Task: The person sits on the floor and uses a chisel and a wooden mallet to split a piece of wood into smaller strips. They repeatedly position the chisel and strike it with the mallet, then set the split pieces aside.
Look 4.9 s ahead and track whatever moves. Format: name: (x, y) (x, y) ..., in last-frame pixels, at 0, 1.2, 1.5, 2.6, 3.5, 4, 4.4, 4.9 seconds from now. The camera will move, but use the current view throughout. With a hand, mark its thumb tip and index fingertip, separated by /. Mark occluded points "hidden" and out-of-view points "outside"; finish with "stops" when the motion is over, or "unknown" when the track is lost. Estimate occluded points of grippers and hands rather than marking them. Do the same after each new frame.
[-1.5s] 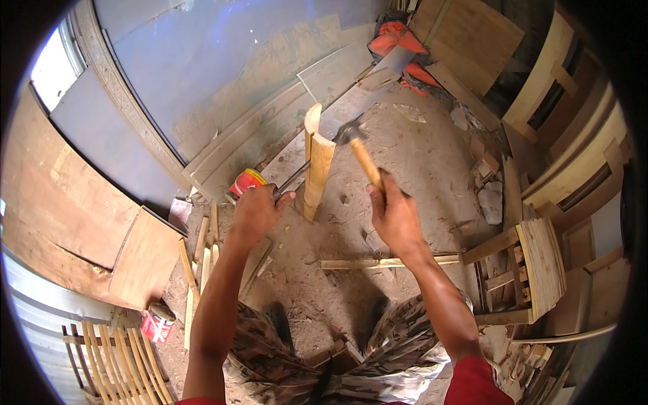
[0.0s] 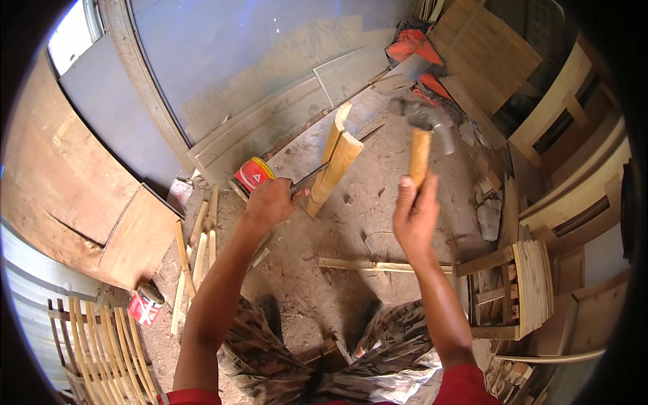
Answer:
claw hammer with wooden handle: (419, 157) (367, 187) (394, 172) (362, 195) (364, 182) (369, 181) (360, 190) (356, 185)
long metal splitting knife: (312, 175) (306, 181) (312, 183) (307, 181) (306, 184) (307, 185) (312, 191) (306, 190)
left hand: (307, 192)/(285, 197) (303, 197)/(284, 198) (309, 198)/(289, 201) (304, 202)/(286, 203) (304, 202)/(287, 204) (302, 204)/(287, 206) (305, 206)/(288, 206) (298, 207)/(284, 207)
right hand: (397, 183)/(409, 167) (376, 206)/(381, 198) (383, 196)/(390, 189) (367, 210)/(373, 206) (367, 197)/(374, 194) (368, 197)/(374, 195) (363, 199)/(370, 198) (359, 200)/(365, 200)

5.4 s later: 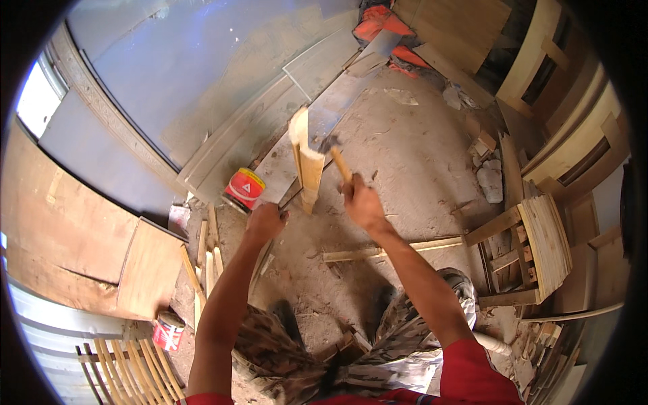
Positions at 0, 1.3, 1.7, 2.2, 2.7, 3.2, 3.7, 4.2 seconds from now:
claw hammer with wooden handle: (341, 166) (327, 177) (337, 172) (338, 164) (345, 151) (329, 178) (335, 165) (353, 166)
long metal splitting knife: (291, 196) (294, 196) (294, 190) (300, 196) (294, 195) (299, 193) (298, 196) (305, 196)
partly split bamboo piece: (308, 166) (315, 162) (316, 157) (326, 163) (314, 158) (320, 155) (323, 159) (335, 161)
left hand: (290, 212)/(277, 214) (291, 212)/(280, 213) (293, 208)/(282, 210) (296, 210)/(286, 212) (291, 209)/(281, 212) (292, 209)/(283, 211) (293, 210)/(284, 212) (296, 212)/(290, 212)

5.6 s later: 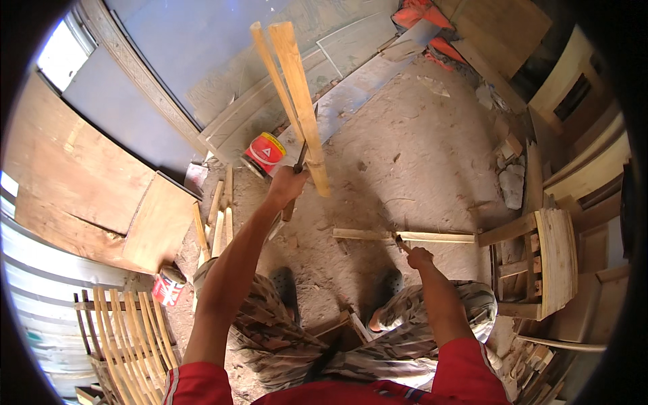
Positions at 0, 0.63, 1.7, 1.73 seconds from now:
claw hammer with wooden handle: (405, 247) (364, 247) stops
long metal splitting knife: (302, 157) (336, 198) (344, 182) (344, 174)
partly split bamboo piece: (302, 113) (333, 147) (336, 141) (336, 134)
left hand: (303, 172)/(296, 187) (332, 203)/(338, 214) (264, 176)/(258, 175) (264, 175)/(257, 173)
right hand: (405, 257)/(411, 255) (337, 203)/(330, 216) (343, 195)/(351, 197) (344, 193)/(352, 195)

